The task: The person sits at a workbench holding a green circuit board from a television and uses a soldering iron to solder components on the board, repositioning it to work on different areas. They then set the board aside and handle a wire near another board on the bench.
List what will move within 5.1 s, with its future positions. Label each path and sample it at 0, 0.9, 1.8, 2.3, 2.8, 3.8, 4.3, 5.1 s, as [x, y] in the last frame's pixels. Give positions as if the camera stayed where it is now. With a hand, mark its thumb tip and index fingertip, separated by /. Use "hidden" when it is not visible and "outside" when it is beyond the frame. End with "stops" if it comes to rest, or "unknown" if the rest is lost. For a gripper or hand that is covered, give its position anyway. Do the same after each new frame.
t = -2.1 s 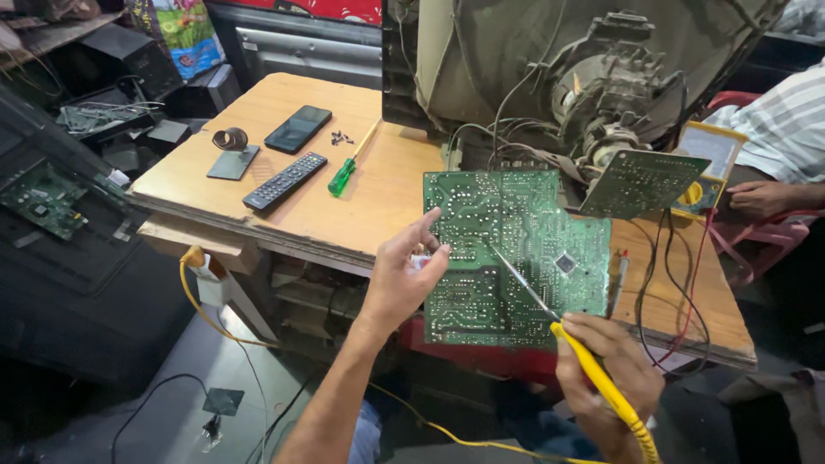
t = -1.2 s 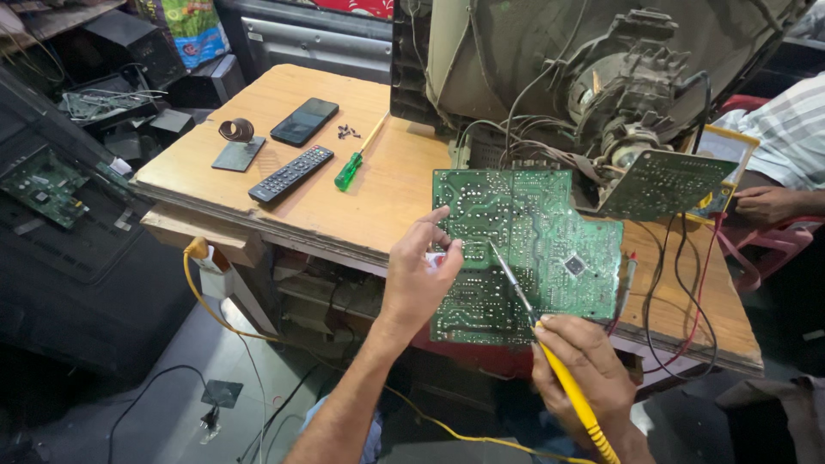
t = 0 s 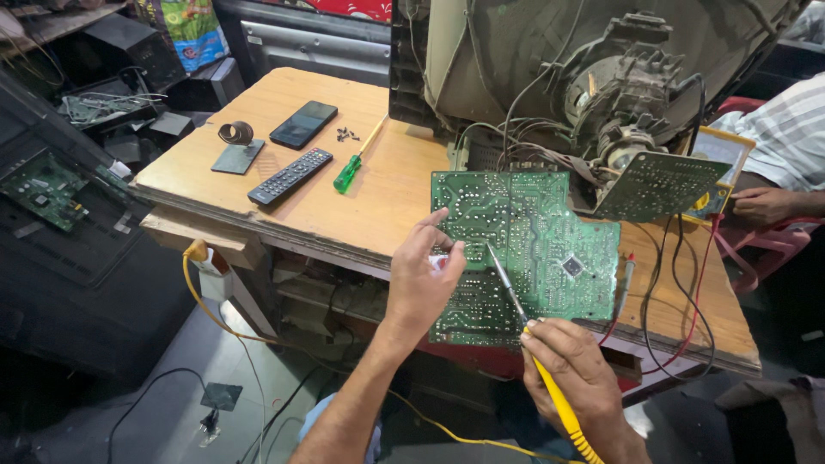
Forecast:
small white solder wire bundle: [438, 262] [439, 263] [442, 264] [441, 264] [442, 265] [442, 262] [443, 264] [418, 253]
left hand: [460, 245]/[448, 251] [459, 246]/[450, 252] [462, 246]/[453, 250] [462, 246]/[452, 251] [463, 247]/[453, 252] [462, 246]/[453, 252] [462, 245]/[452, 251] [443, 240]/[435, 246]

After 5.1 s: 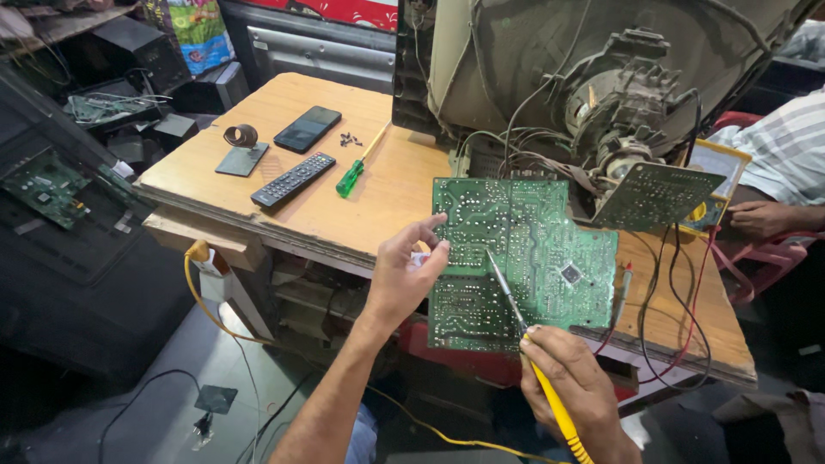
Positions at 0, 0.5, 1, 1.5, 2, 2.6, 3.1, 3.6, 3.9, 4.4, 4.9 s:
yellow soldering iron: [535, 363] [538, 363] [542, 362] [544, 358] [545, 354] [554, 354] [555, 356] [547, 359] [551, 364] [537, 354] [537, 353]
small white solder wire bundle: [419, 259] [417, 260] [419, 264] [421, 260] [423, 236] [426, 226] [429, 218] [429, 216] [424, 209] [426, 213] [429, 213]
left hand: [444, 246]/[436, 252] [445, 249]/[436, 252] [446, 251]/[443, 212] [447, 246]/[440, 216] [451, 229]/[434, 225] [454, 229]/[441, 220] [453, 226]/[440, 216] [452, 229]/[441, 220] [448, 224]/[439, 215] [447, 230]/[437, 223] [449, 229]/[437, 224]
right hand: [526, 356]/[528, 339] [530, 354]/[532, 339] [533, 357]/[537, 339] [536, 354]/[540, 338] [536, 352]/[540, 335] [542, 350]/[549, 333] [545, 353]/[550, 338] [536, 352]/[539, 338] [544, 358]/[550, 345] [530, 359]/[537, 332] [527, 356]/[533, 328]

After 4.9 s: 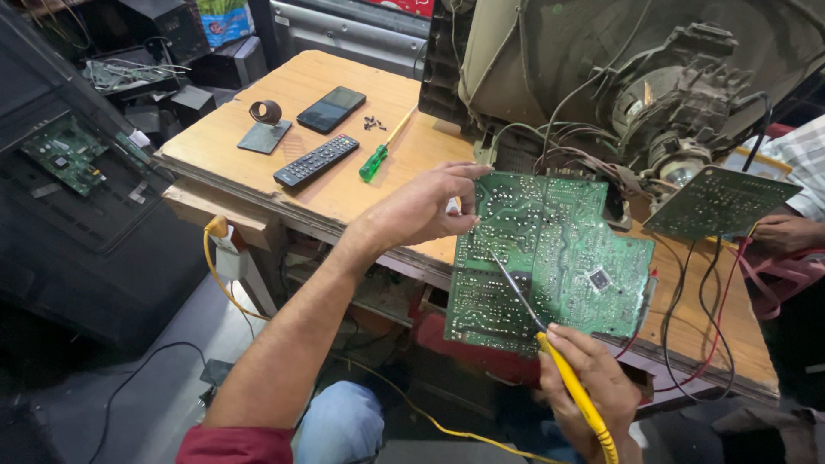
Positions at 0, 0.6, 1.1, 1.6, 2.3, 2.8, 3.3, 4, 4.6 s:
yellow soldering iron: [556, 357] [565, 350] [573, 351] [573, 347] [594, 340] [592, 340] [589, 337] [602, 342] [592, 345]
small white solder wire bundle: [454, 206] [454, 208] [454, 208] [454, 208] [453, 209] [452, 208] [454, 206] [468, 197] [463, 198]
left hand: [473, 223]/[461, 217] [473, 226]/[463, 219] [473, 226]/[461, 220] [473, 226]/[461, 220] [474, 228]/[462, 220] [474, 226]/[462, 219] [474, 225]/[464, 218] [482, 218]/[474, 206] [475, 220]/[466, 207]
right hand: [544, 358]/[554, 331] [555, 346]/[563, 324] [565, 344]/[571, 327] [569, 341]/[570, 326] [606, 333]/[585, 319] [601, 332]/[582, 316] [594, 330]/[578, 316] [609, 339]/[594, 323] [594, 343]/[587, 326]

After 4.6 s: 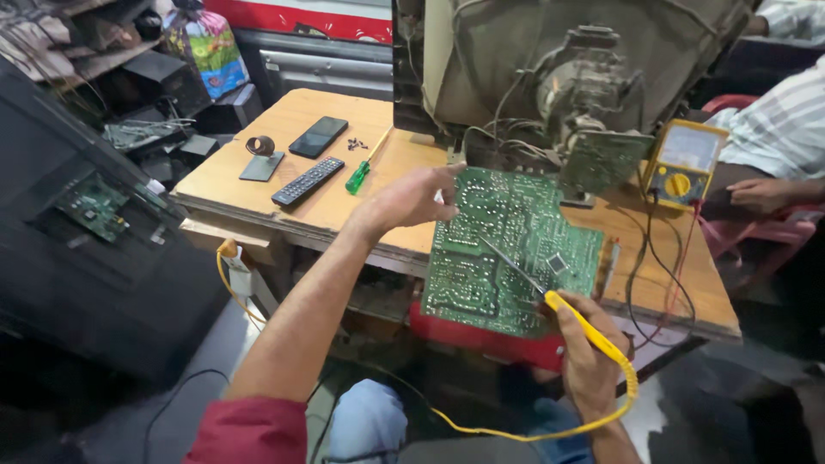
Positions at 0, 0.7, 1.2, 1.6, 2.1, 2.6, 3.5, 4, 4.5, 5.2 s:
yellow soldering iron: [566, 311] [578, 301] [563, 314] [583, 318] [572, 314] [576, 319] [572, 320] [558, 317] [545, 325] [537, 330]
right hand: [567, 308]/[561, 294] [583, 299]/[574, 285] [573, 312]/[563, 297] [593, 317]/[584, 304] [578, 311]/[571, 311] [582, 312]/[575, 304] [577, 313]/[571, 305] [560, 312]/[557, 303] [543, 321]/[544, 309] [534, 329]/[540, 313]

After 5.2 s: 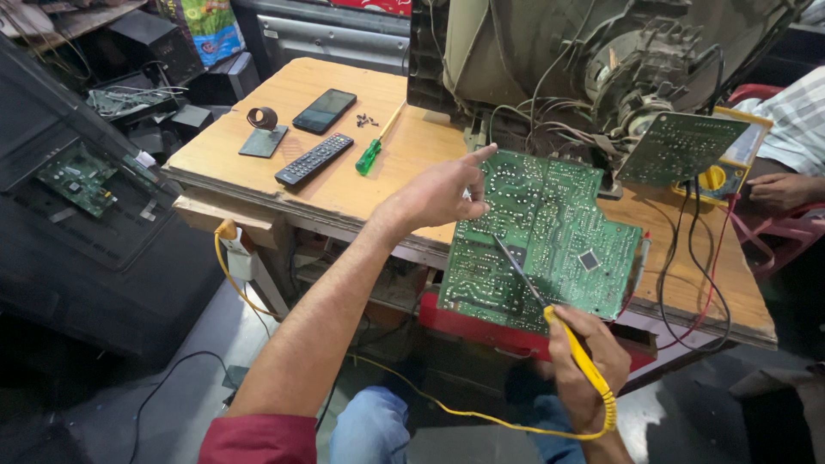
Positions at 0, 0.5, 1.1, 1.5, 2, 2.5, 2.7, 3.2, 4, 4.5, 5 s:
left hand: [481, 210]/[470, 202] [481, 211]/[469, 203] [481, 213]/[470, 206] [480, 214]/[471, 208] [482, 214]/[471, 208] [482, 213]/[471, 207] [482, 213]/[471, 207] [482, 216]/[471, 209] [482, 218]/[470, 211] [482, 219]/[471, 210] [481, 218]/[491, 165]

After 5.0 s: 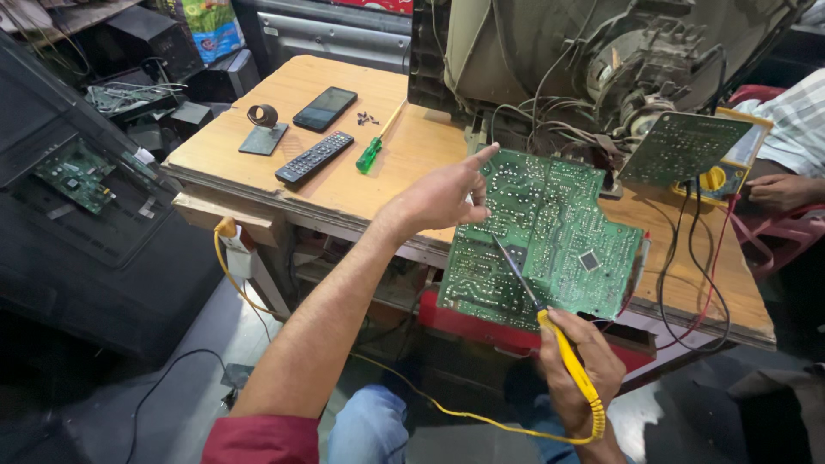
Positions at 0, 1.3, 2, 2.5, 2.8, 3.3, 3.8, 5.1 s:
yellow soldering iron: [553, 329] [642, 326] [634, 322] [634, 272] [621, 270] [617, 272] [619, 270] [629, 282]
large green circuit board: [538, 241] [537, 242] [538, 238] [527, 234] [523, 233] [522, 233] [523, 232] [523, 242]
small white solder wire bundle: [469, 200] [461, 198] [455, 211] [444, 211] [438, 211] [434, 221] [439, 224] [462, 213]
left hand: [481, 217]/[492, 163] [478, 215]/[467, 209] [475, 223]/[459, 219] [467, 222]/[449, 218] [458, 226]/[444, 221] [455, 230]/[439, 225] [461, 234]/[451, 224] [477, 228]/[467, 222]
right hand: [547, 328]/[554, 309] [665, 325]/[651, 320] [658, 321]/[643, 312] [656, 273]/[645, 270] [641, 268]/[629, 266] [638, 270]/[624, 267] [638, 272]/[626, 268] [653, 284]/[640, 280]

